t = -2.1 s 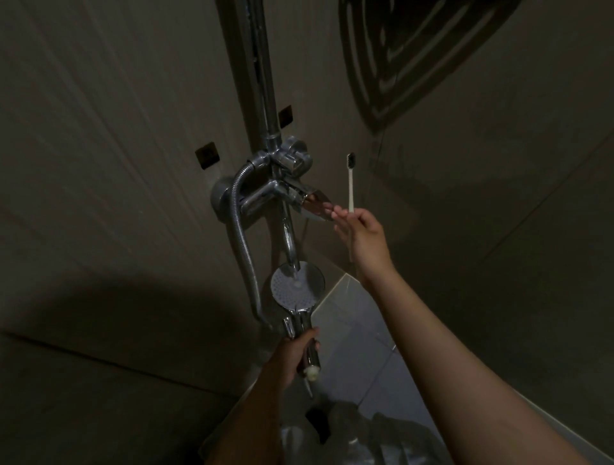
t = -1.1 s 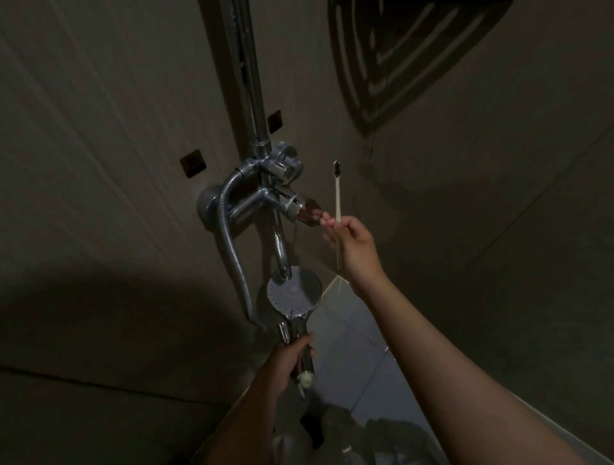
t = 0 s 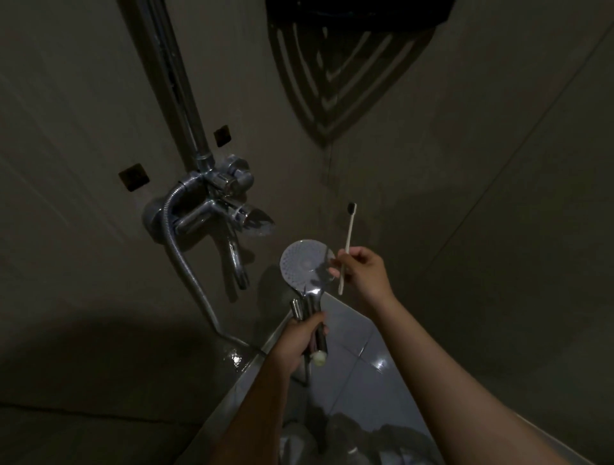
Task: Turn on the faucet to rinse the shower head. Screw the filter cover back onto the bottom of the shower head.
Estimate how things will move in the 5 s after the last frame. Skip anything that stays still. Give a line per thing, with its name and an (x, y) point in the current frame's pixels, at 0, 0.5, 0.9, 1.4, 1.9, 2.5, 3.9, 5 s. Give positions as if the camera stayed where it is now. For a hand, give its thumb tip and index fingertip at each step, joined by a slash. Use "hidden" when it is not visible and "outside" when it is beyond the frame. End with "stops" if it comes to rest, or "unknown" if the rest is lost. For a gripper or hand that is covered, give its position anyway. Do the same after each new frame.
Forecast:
chrome handheld shower head: (310, 282) (345, 234) (370, 232) (419, 255) (438, 333) outside outside hidden
white toothbrush with black bristles: (347, 247) (380, 247) (388, 259) (393, 280) hidden hidden hidden hidden
flexible metal shower hose: (207, 312) (217, 316) (237, 338) (255, 367) (228, 417) outside outside outside
left hand: (326, 314)/(327, 321) (365, 277)/(371, 282) (391, 283)/(397, 290) (423, 313)/(437, 321) (436, 407)/(453, 416) outside outside outside
right hand: (338, 253)/(339, 256) (370, 258)/(367, 263) (384, 270)/(371, 275) (407, 286)/(386, 310) (414, 388)/(409, 391) outside outside unknown

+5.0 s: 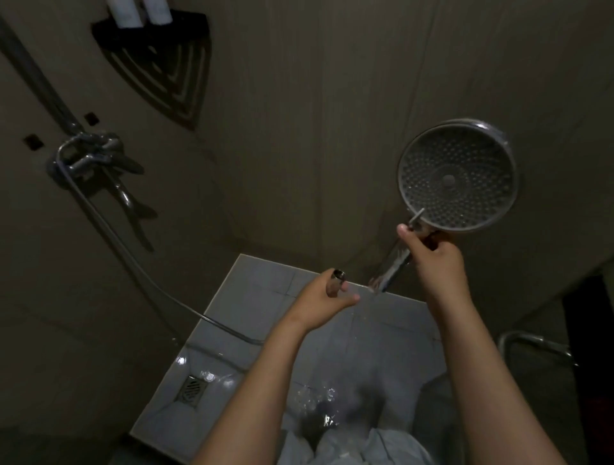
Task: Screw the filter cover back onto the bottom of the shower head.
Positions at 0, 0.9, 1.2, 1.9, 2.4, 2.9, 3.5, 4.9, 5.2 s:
chrome handheld shower head: (442, 199) (447, 195) (443, 198) (444, 198) (453, 207) (460, 213) (462, 219) (473, 220) (475, 221)
flexible metal shower hose: (158, 288) (163, 289) (161, 292) (168, 295) stops
left hand: (358, 293)/(348, 288) (353, 290)/(344, 295) (353, 289)/(342, 295) (342, 288)/(352, 298) (352, 296)/(339, 285) (350, 291)/(356, 285) (349, 288)/(355, 289) (357, 293)/(358, 289) (362, 302)/(354, 288)
right hand: (401, 224)/(402, 230) (391, 217)/(390, 221) (385, 222)/(383, 226) (392, 222)/(393, 225) (398, 227)/(399, 236) (407, 230)/(408, 239) (409, 235)/(409, 248) (419, 233)/(417, 248) (422, 232)/(419, 251)

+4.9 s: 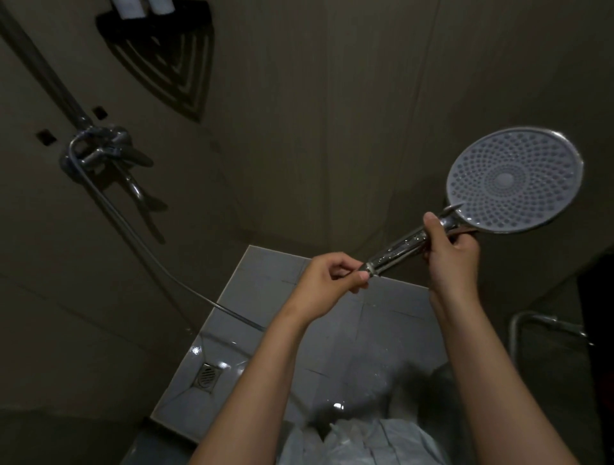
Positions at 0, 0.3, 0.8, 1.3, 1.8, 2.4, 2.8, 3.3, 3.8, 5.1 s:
chrome handheld shower head: (484, 197) (485, 198) (483, 192) (481, 187) (509, 158) (481, 171) (482, 173) (493, 179) (501, 183) (495, 168)
left hand: (366, 274)/(367, 270) (371, 283)/(363, 269) (362, 274)/(365, 278) (355, 267)/(367, 286) (341, 270)/(352, 288) (351, 267)/(355, 277) (360, 275)/(344, 265) (357, 266)/(360, 259) (370, 280)/(358, 260) (359, 276)/(360, 272)
right hand: (428, 213)/(426, 228) (431, 212)/(428, 231) (429, 208)/(429, 225) (423, 205)/(419, 215) (435, 183)/(425, 189) (410, 196)/(406, 202) (419, 196)/(412, 209) (432, 197)/(431, 212) (439, 199)/(439, 217) (423, 193)/(420, 201)

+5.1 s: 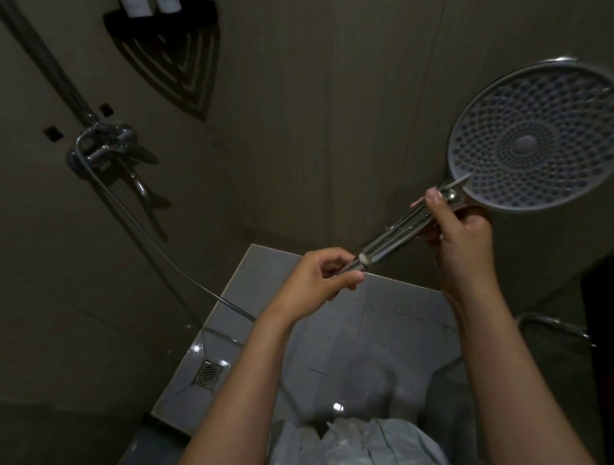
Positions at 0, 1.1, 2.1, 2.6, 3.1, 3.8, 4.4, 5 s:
chrome handheld shower head: (499, 167) (513, 175) (492, 180) (486, 180) (485, 185) (482, 182) (477, 186) (479, 193)
left hand: (362, 274)/(363, 270) (364, 266)/(365, 261) (370, 280)/(358, 264) (371, 284)/(357, 272) (363, 276)/(360, 269) (361, 275)/(363, 269) (365, 277)/(370, 281) (369, 292)/(361, 278)
right hand: (427, 191)/(424, 200) (443, 193)/(451, 207) (430, 200)/(436, 209) (426, 204)/(434, 228) (421, 207)/(429, 218) (418, 205)/(424, 213) (421, 209)/(428, 214) (422, 213)/(431, 229)

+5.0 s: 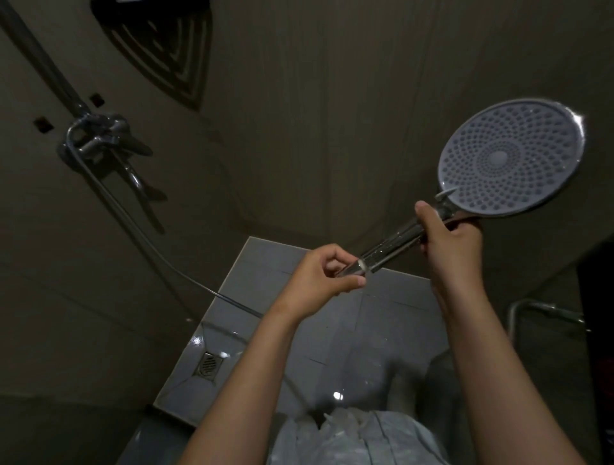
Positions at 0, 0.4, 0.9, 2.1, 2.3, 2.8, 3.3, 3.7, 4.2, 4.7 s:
left hand: (367, 281)/(359, 266) (354, 270)/(357, 276) (361, 266)/(356, 260) (357, 270)/(362, 262) (359, 277)/(356, 256) (361, 274)/(365, 270) (364, 281)/(356, 266) (360, 274)/(369, 274) (364, 286)/(351, 270) (360, 277)/(369, 274)

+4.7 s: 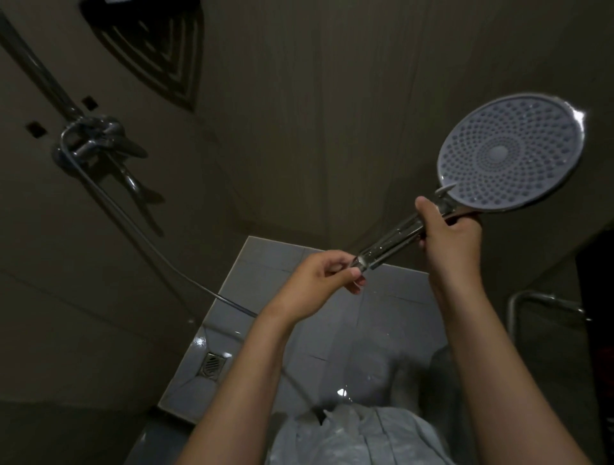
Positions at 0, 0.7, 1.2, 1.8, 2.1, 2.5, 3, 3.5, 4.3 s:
chrome handheld shower head: (478, 174) (465, 173) (480, 169) (467, 171) (462, 165) (475, 171) (462, 166) (480, 97) (488, 62)
white toothbrush with black bristles: hidden hidden hidden hidden hidden hidden (413, 170) (413, 143) (414, 79)
flexible metal shower hose: (178, 273) (183, 267) (176, 273) (184, 268) (173, 280) (172, 270) (178, 259) (147, 266) (154, 255)
left hand: (358, 273)/(366, 270) (353, 270)/(367, 288) (367, 273)/(355, 262) (343, 269)/(365, 291) (354, 282)/(364, 301) (353, 279)/(348, 268) (344, 269)/(356, 285) (338, 221)/(339, 240) (348, 235)/(358, 257)
right hand: (420, 196)/(426, 214) (407, 197)/(409, 205) (421, 192)/(426, 208) (408, 198)/(403, 210) (401, 194)/(395, 210) (409, 193)/(411, 206) (396, 191)/(392, 202) (400, 127)/(391, 146) (398, 108)/(384, 132)

